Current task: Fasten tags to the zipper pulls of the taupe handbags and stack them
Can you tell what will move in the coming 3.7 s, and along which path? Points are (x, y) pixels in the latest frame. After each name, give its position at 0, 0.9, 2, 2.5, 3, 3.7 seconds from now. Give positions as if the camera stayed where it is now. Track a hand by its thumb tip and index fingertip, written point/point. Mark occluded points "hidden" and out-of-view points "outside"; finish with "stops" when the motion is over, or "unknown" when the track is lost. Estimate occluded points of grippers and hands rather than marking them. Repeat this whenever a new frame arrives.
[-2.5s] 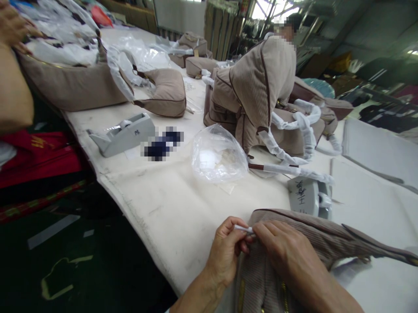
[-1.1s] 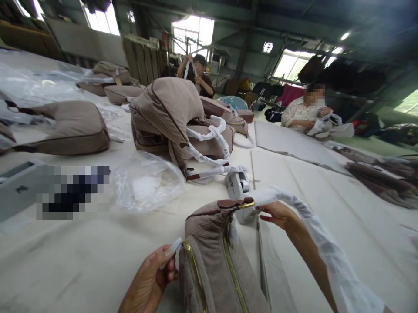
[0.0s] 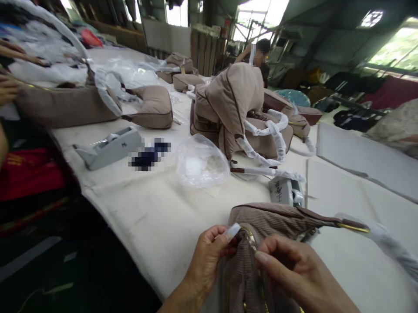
taupe corduroy handbag: (265, 252) (256, 248) (267, 261) (263, 258) (256, 256) (255, 253)
small white paper tag: (233, 231) (231, 234) (245, 237) (238, 229) (237, 233) (227, 222)
left hand: (233, 232)/(234, 236) (231, 236)/(231, 241) (243, 232)/(242, 243) (232, 235)/(235, 235) (230, 235)/(234, 239) (230, 227)/(235, 230)
right hand: (257, 255)/(263, 271) (236, 236)/(241, 252) (247, 235)/(246, 246) (240, 217)/(241, 229) (232, 198)/(233, 207) (230, 214)/(230, 222)

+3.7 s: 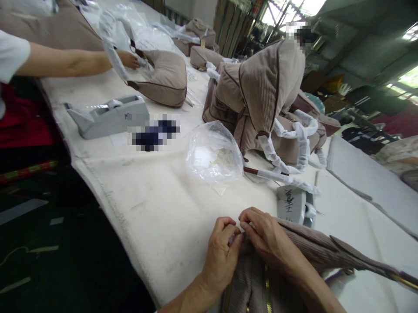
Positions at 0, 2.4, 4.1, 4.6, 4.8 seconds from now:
taupe corduroy handbag: (271, 274) hidden (196, 75) stops
taupe corduroy handbag: hidden hidden (233, 301) (240, 212) (240, 205)
taupe corduroy handbag: (266, 87) (263, 92) (249, 88) stops
right hand: (244, 222)/(242, 230) (287, 92)/(283, 90) unknown

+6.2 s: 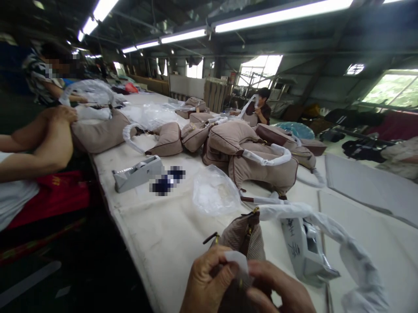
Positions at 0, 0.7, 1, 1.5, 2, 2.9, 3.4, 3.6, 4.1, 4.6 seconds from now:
taupe corduroy handbag: (243, 248) (229, 280) (230, 286) (228, 282) (233, 283) (234, 277) (234, 274) (236, 274) (233, 267) (233, 265)
small white paper tag: (237, 263) (219, 259) (224, 257) (223, 247) (226, 255) (219, 245) (227, 228) (224, 229) (222, 225) (219, 224)
left hand: (239, 266)/(244, 270) (216, 262)/(214, 268) (221, 263)/(220, 268) (228, 245)/(231, 242) (227, 241)/(232, 243) (222, 238)/(224, 241) (228, 222)/(231, 224) (232, 229)/(232, 225) (222, 225)/(225, 231) (221, 226)/(224, 230)

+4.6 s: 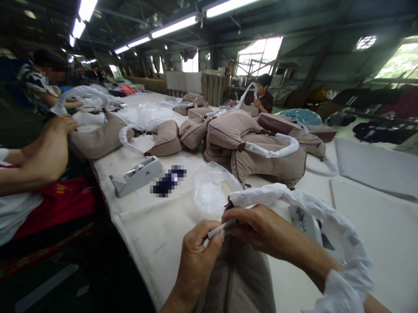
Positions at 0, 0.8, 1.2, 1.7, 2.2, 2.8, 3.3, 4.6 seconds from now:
taupe corduroy handbag: (238, 276) (242, 279) (241, 279) (255, 284) (261, 273) (261, 274) (260, 272) (258, 289)
small white paper tag: (221, 229) (222, 236) (222, 241) (233, 242) (242, 239) (242, 240) (242, 240) (245, 241)
left hand: (222, 231)/(227, 235) (225, 237)/(227, 236) (218, 224)/(227, 233) (245, 243)/(236, 240) (250, 251)/(236, 243) (249, 249)/(236, 239) (250, 252)/(236, 241) (245, 242)/(244, 250)
right hand: (235, 229)/(230, 232) (241, 239)/(235, 237) (242, 239)/(234, 233) (241, 242)/(239, 236) (362, 255)/(360, 264) (363, 260)/(360, 263) (349, 251)/(349, 259) (282, 264)/(288, 276)

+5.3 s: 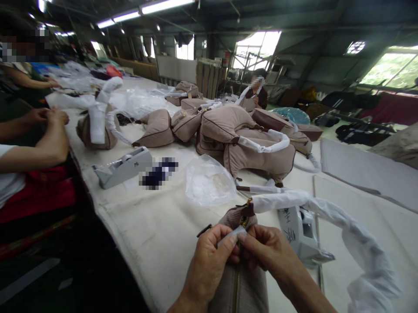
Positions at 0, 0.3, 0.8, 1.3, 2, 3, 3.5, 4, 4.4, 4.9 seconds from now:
taupe corduroy handbag: (240, 278) (241, 280) (232, 271) (226, 265) (233, 262) (232, 260) (234, 258) (238, 257) (224, 229) (224, 231)
small white paper tag: (236, 234) (240, 235) (240, 255) (239, 250) (235, 261) (231, 272) (238, 279) (257, 268) (239, 237) (240, 240)
left hand: (236, 234)/(237, 243) (238, 235)/(238, 247) (242, 251)/(241, 261) (241, 250)/(245, 263) (238, 253)/(234, 262) (234, 256)/(234, 268) (225, 255)/(230, 274) (213, 241)/(213, 245) (203, 229)/(203, 235) (205, 232)/(204, 237)
right hand: (236, 232)/(248, 250) (239, 242)/(244, 254) (236, 242)/(243, 256) (247, 255)/(238, 237) (254, 265)/(242, 258) (251, 265)/(236, 247) (259, 275)/(242, 258) (270, 219)/(266, 211) (208, 183)/(208, 182) (235, 181)/(235, 182)

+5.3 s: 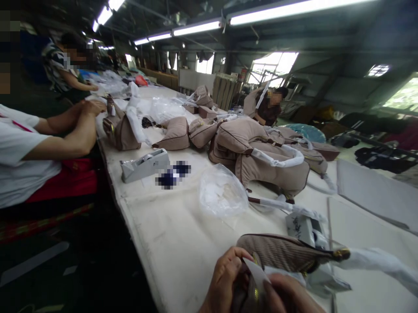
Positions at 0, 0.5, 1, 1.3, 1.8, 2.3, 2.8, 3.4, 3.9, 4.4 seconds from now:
taupe corduroy handbag: (271, 270) (267, 292) (261, 298) (264, 302) (264, 301) (261, 293) (262, 293) (261, 292) (265, 292) (266, 289)
small white paper tag: (255, 216) (245, 266) (235, 259) (238, 259) (242, 262) (245, 249) (247, 245) (247, 242) (242, 237) (245, 237)
left hand: (245, 258)/(250, 263) (242, 261)/(246, 264) (228, 268)/(228, 272) (234, 274)/(234, 278) (243, 255)/(246, 264) (244, 239)/(247, 248) (247, 232)/(246, 234) (247, 235)/(245, 243) (248, 240)/(246, 241) (248, 242)/(248, 239)

